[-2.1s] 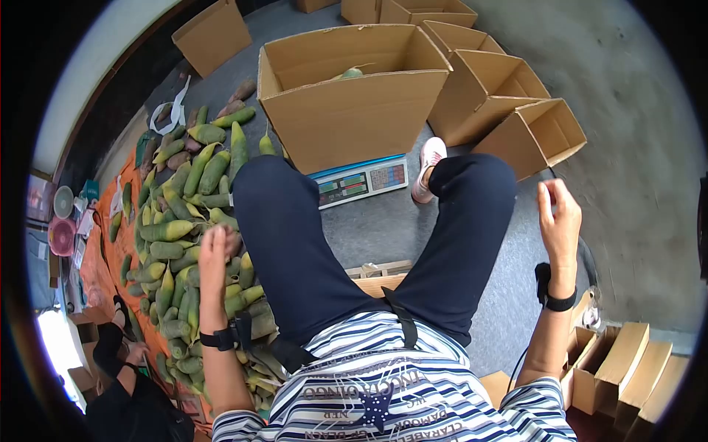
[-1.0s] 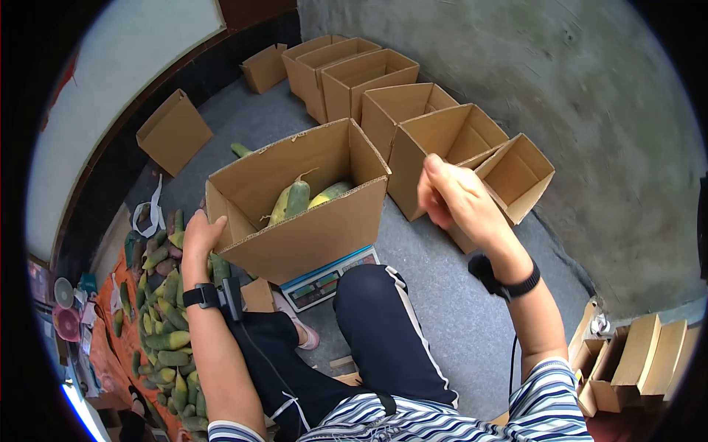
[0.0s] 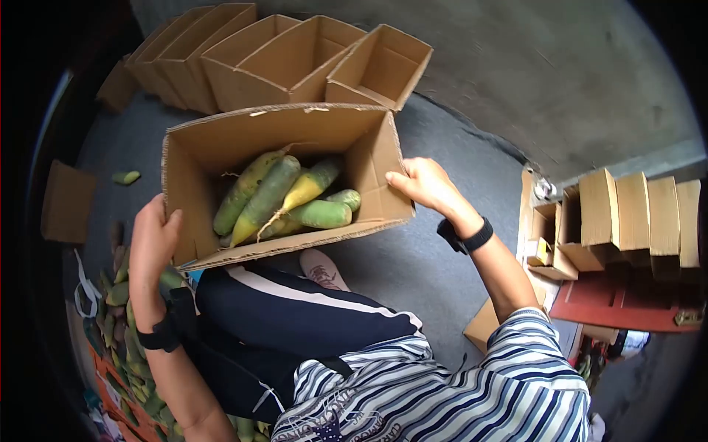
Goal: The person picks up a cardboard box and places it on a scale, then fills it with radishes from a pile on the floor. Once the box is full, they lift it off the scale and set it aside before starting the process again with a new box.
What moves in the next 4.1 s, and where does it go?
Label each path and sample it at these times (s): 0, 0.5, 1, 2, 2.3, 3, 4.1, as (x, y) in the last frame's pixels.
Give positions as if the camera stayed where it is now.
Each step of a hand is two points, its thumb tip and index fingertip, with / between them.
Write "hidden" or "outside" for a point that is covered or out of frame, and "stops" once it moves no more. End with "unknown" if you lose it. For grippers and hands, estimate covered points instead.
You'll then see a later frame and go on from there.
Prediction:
open cardboard box: (283, 182) (482, 265) (530, 272) (512, 259) (514, 259) (531, 279) (482, 303)
open cardboard box: (378, 69) (378, 69) (378, 69) (378, 69) (378, 69) (378, 69) (365, 179)
left hand: (177, 209)/(175, 200) (415, 232)/(416, 221) (396, 238)/(404, 211) (281, 335)/(279, 299) (252, 359)/(246, 327) (192, 354)/(168, 326) (183, 362)/(161, 351)
right hand: (391, 176)/(399, 182) (531, 298)/(535, 305) (501, 220)/(501, 212) (464, 242)/(472, 236) (474, 246)/(477, 241) (498, 262)/(499, 257) (382, 233)/(364, 207)

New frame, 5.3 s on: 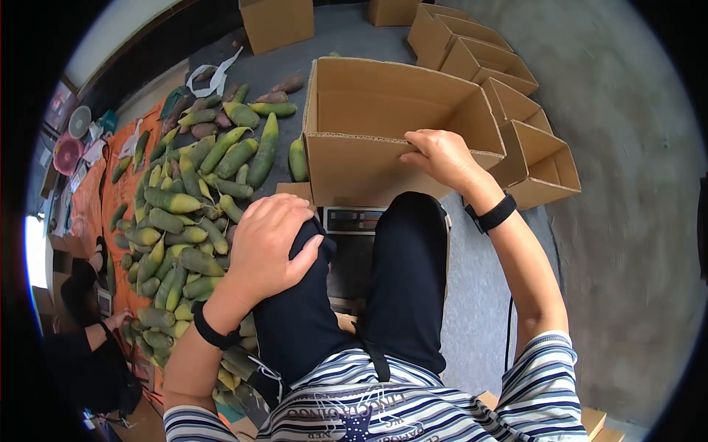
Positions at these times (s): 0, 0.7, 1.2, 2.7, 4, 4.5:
left hand: (312, 239)/(306, 215) (303, 245)/(298, 218) (278, 243)/(274, 211) (258, 227)/(255, 213) (359, 97)/(353, 73) (293, 244)/(286, 217)
right hand: (406, 158)/(411, 143) (438, 134)/(442, 110) (409, 125)/(421, 106) (412, 146)/(415, 135) (418, 158)/(427, 147) (415, 156)/(426, 148)

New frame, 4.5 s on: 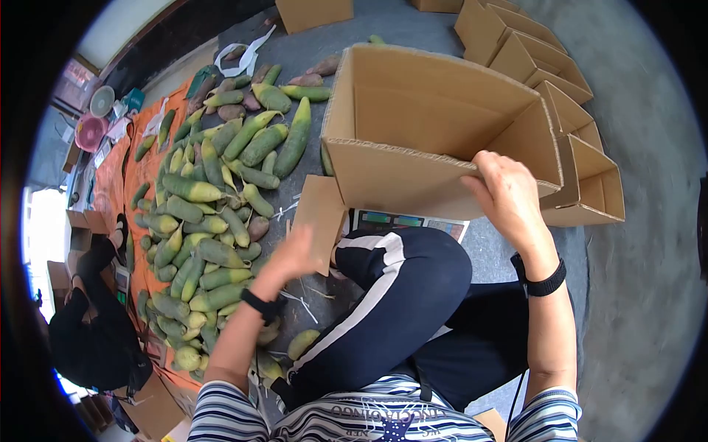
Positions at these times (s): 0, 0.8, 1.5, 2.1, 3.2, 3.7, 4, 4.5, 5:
open cardboard box: (437, 135) (436, 134) (430, 139) (407, 143) (447, 143) (437, 148) (432, 147) (414, 149) (433, 141)
green radish: (219, 297) (219, 297) (219, 297) (213, 300) (444, 91) hidden hidden hidden hidden
flat cardboard piece: (319, 219) (309, 231) (304, 231) stops
left hand: (317, 253)/(312, 221) (314, 282)/(307, 272) (323, 272)/(320, 263) (230, 292)/(227, 286) (449, 127)/(429, 58) (282, 162)/(289, 155) (248, 321)/(243, 330) (253, 311)/(256, 320) (255, 303)/(252, 303)
right hand: (469, 179)/(484, 171) (470, 174)/(488, 168) (467, 173)/(486, 167) (466, 167)/(480, 156) (471, 183)/(485, 177) (472, 187)/(488, 182) (471, 186)/(487, 182) (467, 180)/(483, 172) (469, 184)/(485, 179)

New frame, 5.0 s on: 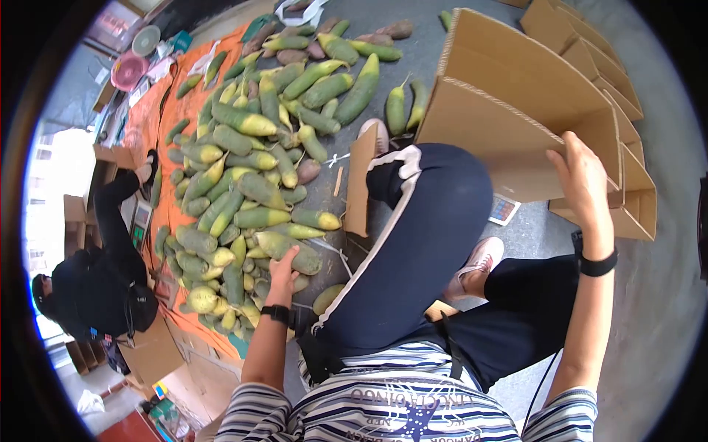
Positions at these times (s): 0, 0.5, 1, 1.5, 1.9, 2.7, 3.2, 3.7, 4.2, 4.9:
open cardboard box: (518, 110) (552, 119) (541, 107) (513, 108) (497, 112) (501, 106) (540, 119) (556, 128) (535, 119) (505, 107)
plump pale green radish: (290, 252) (486, 12) (544, 108) hidden hidden hidden hidden hidden hidden hidden
long green radish: (196, 240) (196, 240) (196, 240) (196, 240) (196, 240) (192, 243) (275, 186) (579, 115) (556, 128) (556, 128)
left hand: (295, 246)/(289, 246) (529, 102)/(519, 27) (516, 129)/(505, 104) (321, 209)/(323, 197) (222, 264)/(204, 260) (205, 247)/(203, 254) (237, 237)/(249, 221) (570, 97)/(549, 84) (312, 93)/(312, 86) (241, 256)/(233, 246)

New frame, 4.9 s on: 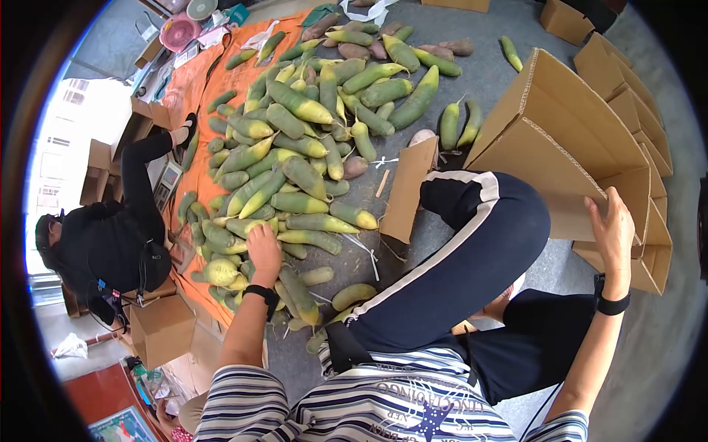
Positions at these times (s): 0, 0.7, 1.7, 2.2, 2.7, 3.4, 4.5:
open cardboard box: (562, 149) (589, 165) (583, 169) (572, 155) (563, 146) (582, 162) (580, 155)
green radish with yellow tip: (249, 228) (273, 234) (352, 247) (352, 247) (354, 245) (340, 228) hidden
left hand: (275, 238)/(268, 226) (280, 224)/(266, 204) (330, 240)/(325, 236) (344, 242)/(332, 231) (362, 234)/(346, 222) (332, 234)/(314, 213) (405, 214)/(400, 205)

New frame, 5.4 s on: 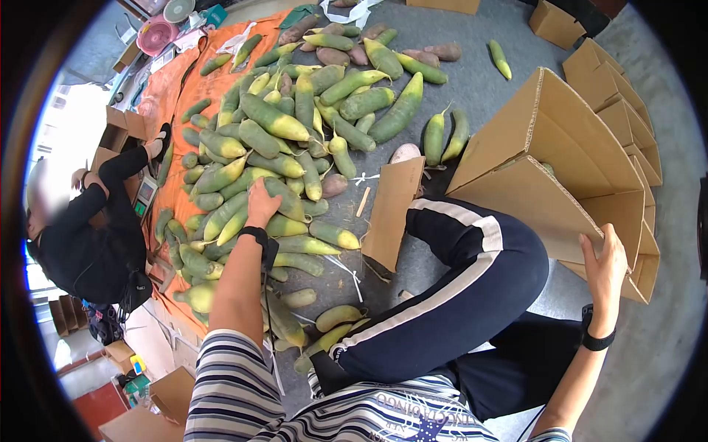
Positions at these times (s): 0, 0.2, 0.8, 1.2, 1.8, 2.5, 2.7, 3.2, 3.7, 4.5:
open cardboard box: (551, 171) (550, 170) (562, 173) (586, 189) (591, 189) (583, 187) (579, 184) (591, 207) (604, 227) (612, 225)
thick green radish: (285, 200) (287, 201) (282, 228) (299, 229) (589, 195) (591, 214) (591, 214) hidden hidden hidden
long green radish: hidden hidden hidden hidden hidden (262, 236) (256, 225) (256, 220) (300, 216) (612, 219)
left hand: (277, 194)/(258, 175) (285, 194)/(264, 180) (300, 246)/(275, 229) (292, 235)/(282, 227) (576, 203)/(578, 155) (321, 248)/(311, 228) (269, 222)/(242, 213) (274, 227)/(248, 217) (298, 224)/(268, 197) (603, 213)/(608, 181)
right hand: (587, 236)/(601, 235) (587, 236)/(602, 234) (587, 240)/(602, 240) (585, 242)/(602, 242) (587, 245)/(602, 246) (586, 243)/(602, 241) (586, 241)/(601, 238) (586, 243)/(603, 238) (603, 244)/(617, 234) (594, 256)/(608, 253)

